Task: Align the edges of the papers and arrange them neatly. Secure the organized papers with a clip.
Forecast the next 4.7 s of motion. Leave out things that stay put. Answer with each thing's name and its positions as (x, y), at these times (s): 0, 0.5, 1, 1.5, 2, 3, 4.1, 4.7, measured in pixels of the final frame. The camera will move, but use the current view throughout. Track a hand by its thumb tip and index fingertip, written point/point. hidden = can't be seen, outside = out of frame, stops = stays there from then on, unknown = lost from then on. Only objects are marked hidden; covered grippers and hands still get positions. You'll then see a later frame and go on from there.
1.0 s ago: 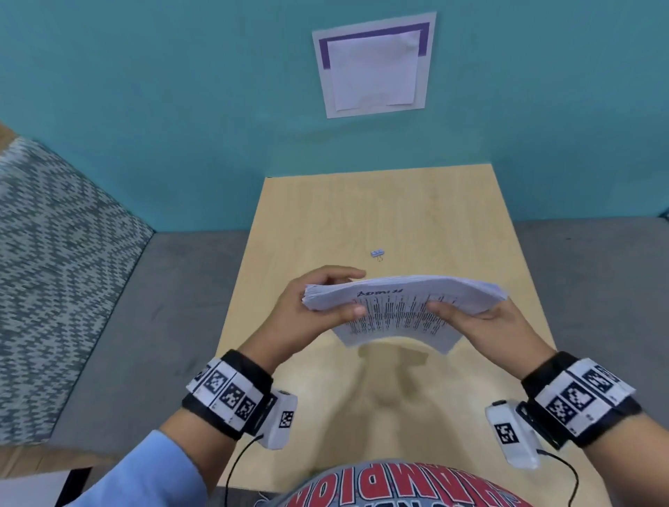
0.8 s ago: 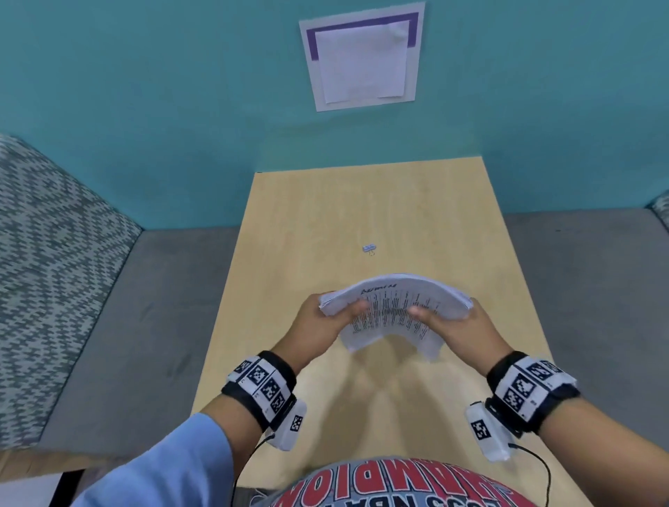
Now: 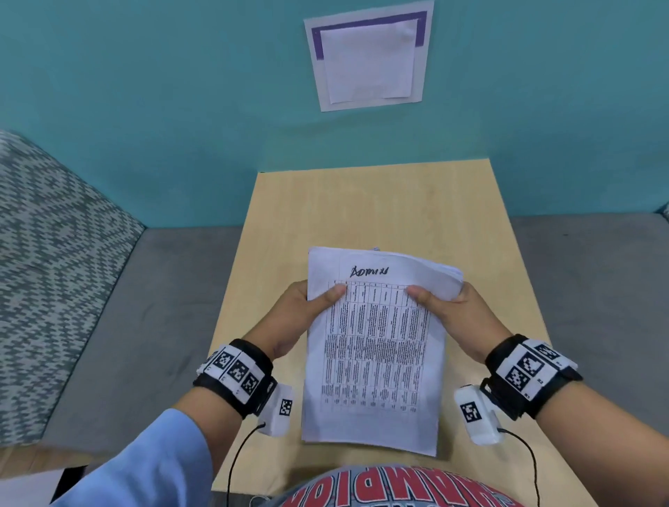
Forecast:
stack of printed papers: (375, 348) (337, 355) (278, 344) (286, 335) (321, 347) (357, 370) (367, 397) (362, 383)
small blue binder clip: (372, 252) (372, 252) (366, 255) (372, 265) (424, 310) (437, 312) (422, 308) (403, 299)
left hand: (342, 288)/(349, 288) (318, 318)/(314, 325) (254, 317)/(250, 334) (256, 311)/(260, 309) (302, 315)/(302, 322) (336, 348)/(289, 357) (343, 361)/(311, 362) (337, 350)/(323, 349)
right hand: (413, 289)/(407, 280) (381, 272)/(371, 290) (378, 261)/(374, 257) (378, 262)/(377, 264) (438, 300)/(424, 304) (444, 327)/(447, 316) (425, 328)/(419, 296) (416, 291)/(402, 301)

